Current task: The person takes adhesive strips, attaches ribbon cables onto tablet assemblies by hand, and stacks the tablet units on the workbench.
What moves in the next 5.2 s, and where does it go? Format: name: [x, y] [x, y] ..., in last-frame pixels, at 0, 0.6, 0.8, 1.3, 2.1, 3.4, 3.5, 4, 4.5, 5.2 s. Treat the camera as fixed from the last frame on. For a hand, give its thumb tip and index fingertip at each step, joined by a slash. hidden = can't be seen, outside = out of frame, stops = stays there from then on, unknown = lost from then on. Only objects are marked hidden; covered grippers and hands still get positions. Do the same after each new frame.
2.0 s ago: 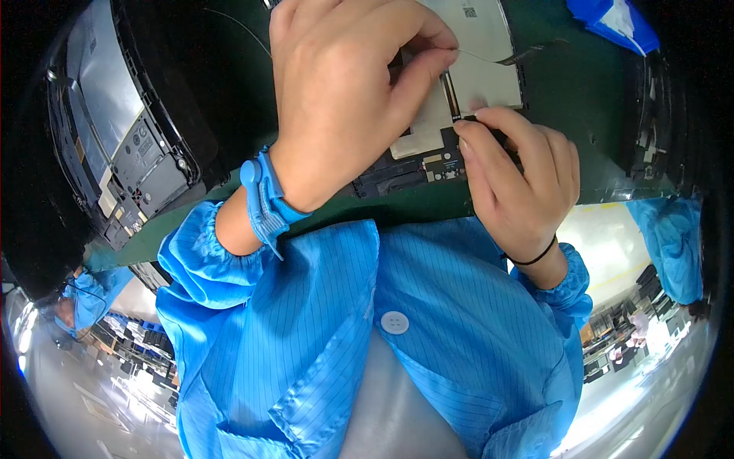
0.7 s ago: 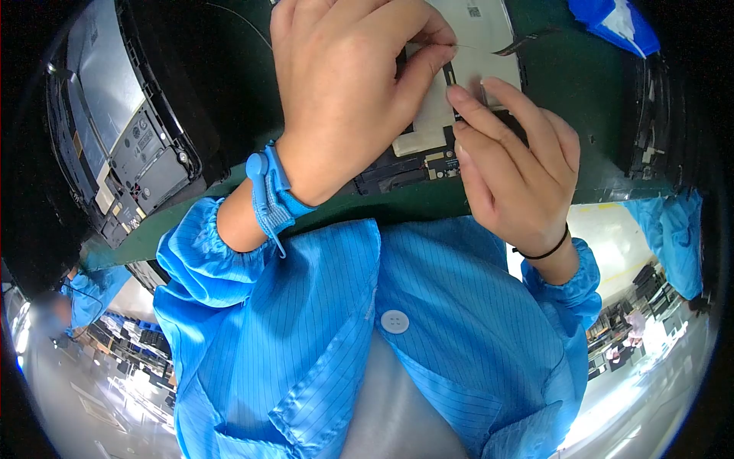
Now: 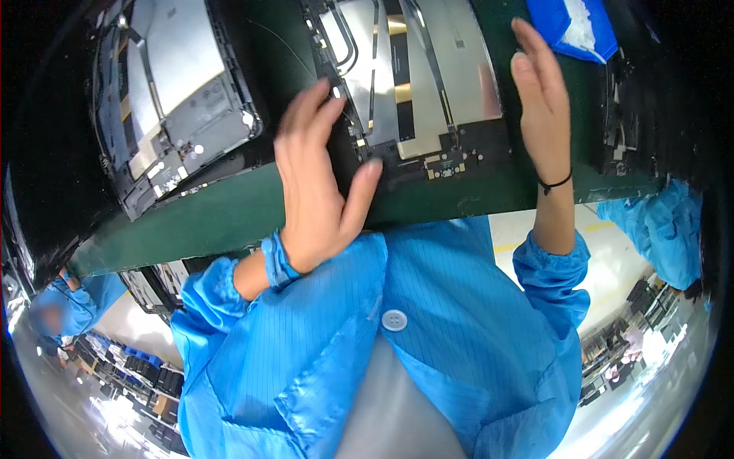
tablet assembly: [409, 80] [425, 58] outside [112, 99] [130, 101] stops
tablet assembly: hidden hidden hidden hidden hidden [449, 48] [449, 53] [437, 69] stops
wide black and gold ribbon cable: hidden hidden hidden hidden hidden [445, 52] [445, 52] [459, 117] [437, 216] [437, 215]
left hand: [375, 165]/[338, 96] [387, 201]/[326, 97] [338, 281]/[230, 272] [310, 255]/[286, 290] [312, 219]/[336, 216] [403, 149]/[354, 92] [400, 168]/[357, 99] [431, 114]/[439, 102] [402, 176]/[422, 178] [410, 184]/[426, 188]
right hand: [522, 60]/[520, 25] [529, 107]/[542, 58] [568, 77]/[553, 7] [137, 31]/outside unknown

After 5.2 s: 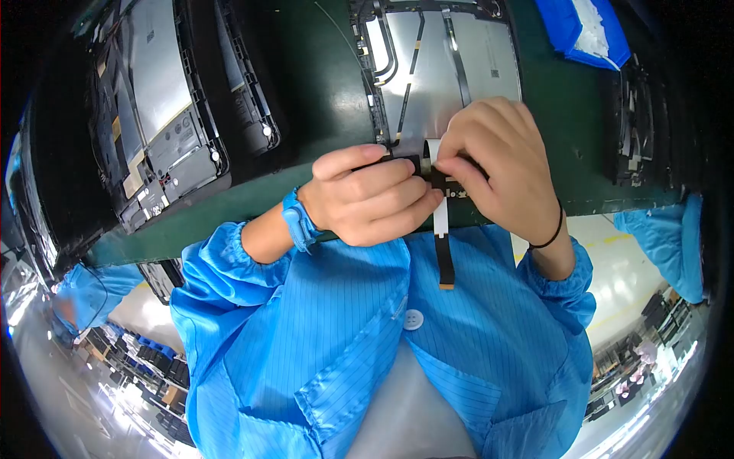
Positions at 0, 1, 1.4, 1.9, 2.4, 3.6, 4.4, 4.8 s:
wide black and gold ribbon cable: [442, 224] [441, 103] [441, 106] [447, 89] [441, 87] [423, 81] stops
narrow black ribbon cable: [459, 67] [459, 67] [459, 67] [459, 67] [459, 67] [478, 237] [468, 221] [475, 236]
left hand: [419, 192]/[435, 196] [438, 83]/[438, 73] [440, 88]/[435, 78] [428, 80]/[433, 55] [426, 86]/[432, 58] [462, 207]/[479, 209] [446, 190]/[467, 191] [456, 207]/[475, 212]
right hand: [445, 166]/[453, 155] [465, 174]/[451, 158] [462, 197]/[454, 182] [465, 179]/[444, 144] [466, 101]/[476, 74] [502, 136]/[506, 133] [487, 152]/[482, 144] [504, 126]/[511, 120]

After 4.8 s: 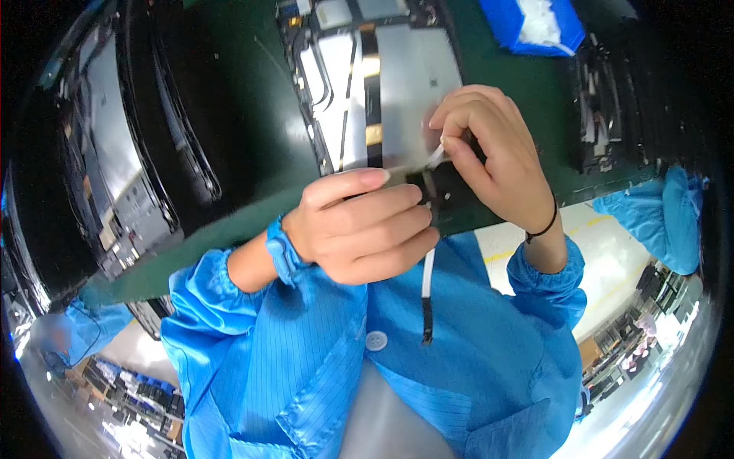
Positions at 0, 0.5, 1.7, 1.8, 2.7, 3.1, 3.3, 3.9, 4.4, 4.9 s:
tablet assembly: [378, 103] [378, 103] [378, 103] [378, 103] [378, 103] [378, 103] [378, 103] [378, 103] [378, 103] [388, 115]
narrow black ribbon cable: [430, 252] [410, 113] [415, 116] [417, 116] [418, 112] [414, 115] [413, 116] [415, 118] [407, 113] [415, 101]
left hand: [407, 227]/[425, 230] [402, 141]/[399, 136] [400, 120]/[401, 114] [400, 120]/[401, 114] [405, 109]/[403, 106] [400, 113]/[396, 110] [400, 113]/[396, 110] [417, 102]/[411, 100] [392, 112]/[395, 91] [341, 178]/[300, 120]
right hand: [450, 137]/[456, 131] [559, 7]/outside [434, 189]/[428, 172] [433, 190]/[427, 172] [439, 186]/[434, 170] [437, 188]/[430, 170] [437, 189]/[430, 172] [437, 189]/[432, 174] [419, 211]/[417, 160] [456, 110]/[471, 70]

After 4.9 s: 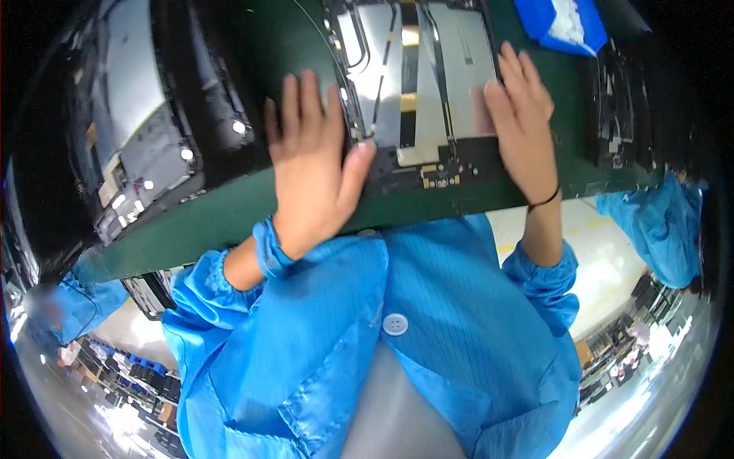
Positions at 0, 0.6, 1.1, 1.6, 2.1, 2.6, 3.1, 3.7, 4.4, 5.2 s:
tablet assembly: [419, 90] outside [71, 164] stops
tablet assembly: hidden hidden hidden outside hidden hidden [454, 66] [396, 113] stops
tall stack of tablet assemblies: hidden hidden [26, 273] [26, 273] [26, 273] [26, 273] [26, 273] [26, 273] [26, 273] [41, 254]
left hand: [367, 147]/[329, 86] [372, 147]/[374, 87] [388, 160]/[400, 133] [396, 169]/[408, 161] [396, 160]/[410, 156] [390, 146]/[392, 112] [420, 179]/[371, 115] [339, 217]/[337, 181] [92, 272]/[101, 263] [94, 237]/[84, 263]
right hand: [483, 92]/[499, 57] [599, 45]/outside unknown

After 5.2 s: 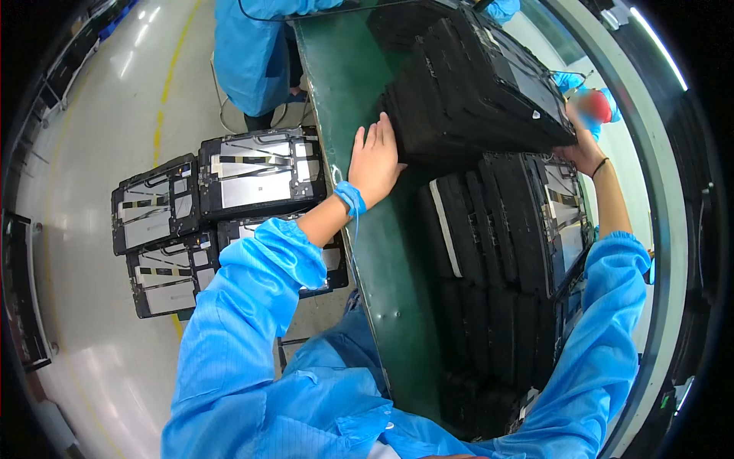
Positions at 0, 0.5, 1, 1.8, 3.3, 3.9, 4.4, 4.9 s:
tall stack of tablet assemblies: [476, 92] [480, 92] [480, 82] [465, 52] [458, 78] stops
tablet stack with one white edge: [505, 218] [505, 218] [505, 218] [505, 218] [512, 215] [514, 191] [508, 160] [496, 117]
left hand: [400, 162]/[387, 118] [413, 176]/[435, 168] [455, 172]/[478, 166] [452, 128]/[474, 126] [429, 263]/[446, 272] [458, 254]/[488, 253] [476, 224]/[504, 219] [466, 180]/[492, 176]
right hand: [567, 103]/[547, 113] [561, 98]/[559, 102] [559, 94]/[554, 104] [531, 63]/[537, 50] [580, 208]/[570, 216] [576, 201]/[567, 196] [572, 167]/[565, 183] [598, 185]/[591, 176]

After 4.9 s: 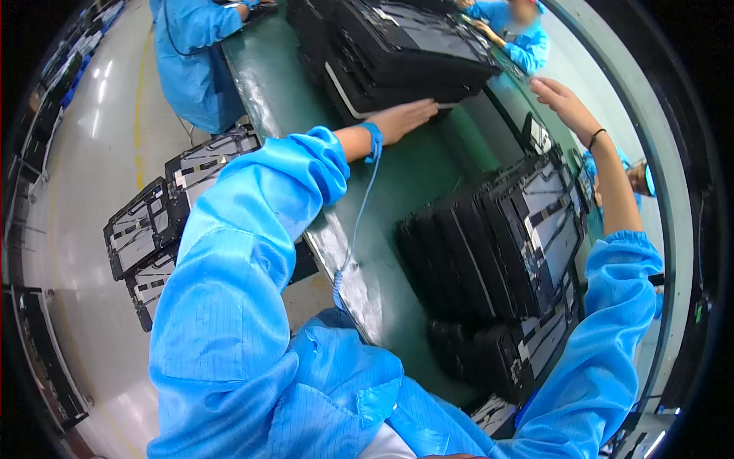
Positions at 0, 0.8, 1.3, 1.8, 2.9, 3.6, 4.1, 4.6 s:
tablet assembly: [544, 339] [544, 339] [544, 339] [544, 339] [535, 326] [521, 256] [512, 241] [519, 268]
tablet stack with one white edge: [401, 55] [424, 99] stops
tall stack of black tablet assemblies: [499, 241] [495, 241] [479, 193] [472, 160] [480, 180] stops
short stack of tablet assemblies: [505, 350] [505, 350] [505, 350] [505, 350] [508, 329] [492, 261] [485, 243] [493, 271]
left hand: [404, 126]/[431, 116] [422, 286]/[446, 293] [415, 287]/[444, 281] [466, 218]/[492, 209] [471, 395]/[495, 394] [455, 330]/[472, 320] [416, 243]/[409, 215] [424, 220]/[438, 210]
right hand: [533, 82]/[530, 80] [579, 188]/[567, 179] [562, 176]/[547, 179] [548, 140]/[534, 145] [587, 291]/[559, 291] [550, 256]/[525, 239] [535, 276]/[513, 258] [529, 284]/[509, 265]

